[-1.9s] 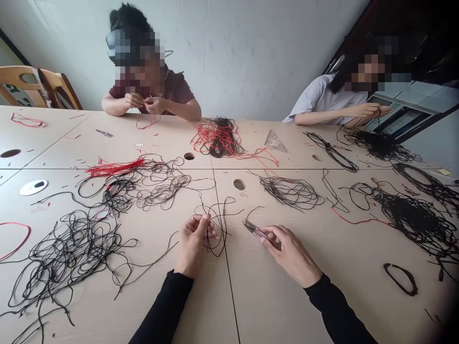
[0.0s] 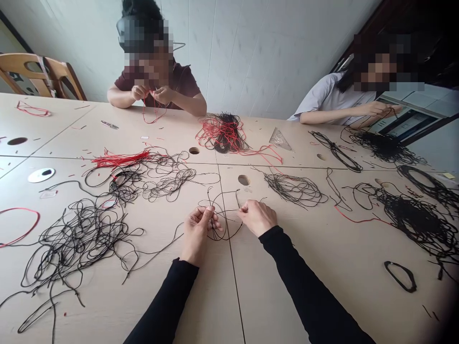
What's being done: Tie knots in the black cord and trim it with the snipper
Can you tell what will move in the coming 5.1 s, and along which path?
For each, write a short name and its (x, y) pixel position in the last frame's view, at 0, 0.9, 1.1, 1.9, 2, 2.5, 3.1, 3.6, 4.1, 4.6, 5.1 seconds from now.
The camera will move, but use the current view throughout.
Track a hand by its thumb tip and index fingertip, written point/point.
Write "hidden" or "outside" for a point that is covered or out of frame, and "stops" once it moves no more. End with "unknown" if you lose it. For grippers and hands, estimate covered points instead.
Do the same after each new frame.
left hand: (216, 206)/(214, 214) (220, 209)/(218, 220) (219, 208)/(217, 219) (214, 206)/(212, 213) (213, 206)/(212, 213) (216, 207)/(216, 214) (219, 205)/(220, 213) (222, 207)/(222, 217) (224, 208)/(223, 214) (226, 209)/(223, 217) (220, 208)/(220, 214)
right hand: (241, 212)/(242, 215) (223, 183)/(228, 197) (329, 131)/(296, 167) (391, 209)/(379, 219) (360, 218)/(360, 225) (222, 213)/(219, 214) (223, 203)/(223, 212) (224, 203)/(225, 212) (223, 208)/(226, 215) (224, 203)/(224, 211) (222, 210)/(220, 213)

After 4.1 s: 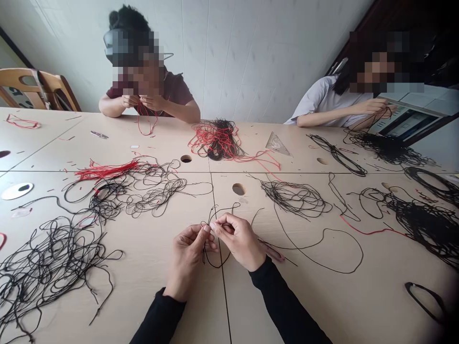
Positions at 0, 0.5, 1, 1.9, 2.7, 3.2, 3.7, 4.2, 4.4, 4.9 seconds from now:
left hand: (212, 226)/(213, 232) (215, 227)/(212, 235) (208, 225)/(209, 232) (204, 222)/(203, 230) (203, 221)/(203, 230) (204, 223)/(204, 230) (206, 223)/(206, 230) (211, 226)/(211, 233) stops
right hand: (212, 224)/(216, 233) (213, 220)/(214, 228) (211, 227)/(210, 230) (219, 223)/(219, 223) (211, 231)/(210, 233) (216, 220)/(219, 211) (214, 222)/(212, 221) (215, 220)/(212, 223) (214, 221)/(210, 225) (212, 224)/(206, 226)

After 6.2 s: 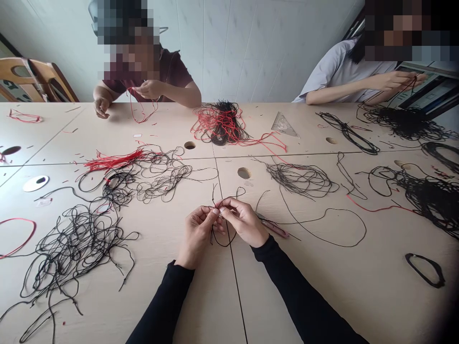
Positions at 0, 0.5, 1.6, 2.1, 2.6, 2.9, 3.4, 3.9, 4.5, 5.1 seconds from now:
left hand: (220, 209)/(218, 215) (219, 207)/(220, 214) (204, 202)/(212, 203) (212, 205)/(214, 207) (222, 210)/(221, 215) (218, 208)/(218, 211) (205, 201)/(210, 205) (195, 198)/(204, 202) (214, 205)/(218, 210) (209, 203)/(212, 209)

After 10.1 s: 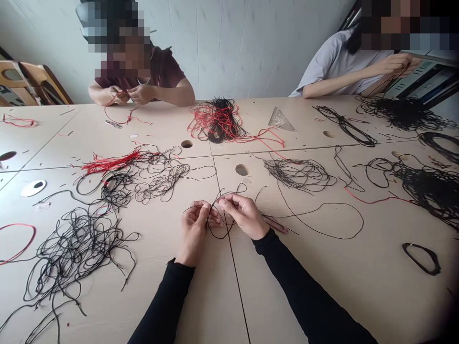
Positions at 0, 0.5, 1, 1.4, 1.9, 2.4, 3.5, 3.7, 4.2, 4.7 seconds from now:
black cord: (215, 208) (216, 208) (212, 209) (211, 206) (213, 209) (207, 208) (164, 240) (170, 238) (182, 235) (183, 246)
pink-handled snipper: (274, 224) (274, 224) (274, 224) (274, 224) (274, 224) (274, 224) (274, 224) (280, 224) (296, 223) (304, 229)
left hand: (210, 203)/(209, 206) (211, 203)/(213, 207) (210, 202)/(213, 208) (208, 202)/(210, 206) (211, 204)/(213, 209) (185, 208)/(185, 210) (145, 266)/(148, 265) (152, 268)/(151, 266) (167, 268)/(161, 267) (174, 271)/(173, 271)
right hand: (219, 202)/(216, 205) (220, 198)/(220, 205) (214, 208)/(211, 207) (217, 206)/(215, 211) (217, 208)/(216, 213) (253, 213)/(250, 220) unknown

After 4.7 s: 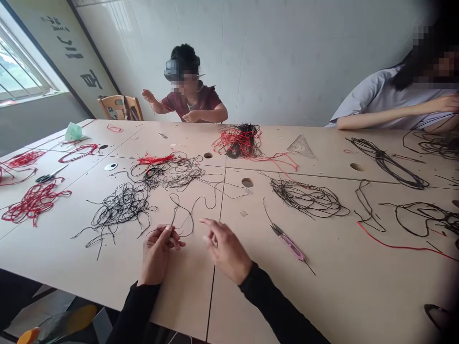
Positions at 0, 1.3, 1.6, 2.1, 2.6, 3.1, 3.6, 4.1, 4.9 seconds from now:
black cord: (183, 216) (208, 215) (222, 201) (229, 208) (232, 209) stops
left hand: (173, 227)/(173, 230) (210, 215)/(212, 221) (227, 203)/(230, 208) (232, 210)/(236, 217) (231, 209)/(235, 212) (231, 208)/(232, 213) (233, 211)/(232, 214) (240, 222)/(239, 227) (230, 210)/(227, 215)
right hand: (210, 236)/(202, 225) (212, 198)/(208, 198) (229, 203)/(229, 203) (235, 211)/(234, 215) (235, 211)/(235, 215) (236, 212)/(235, 217) (236, 216)/(236, 220) (232, 213)/(229, 215) (238, 209)/(233, 210)

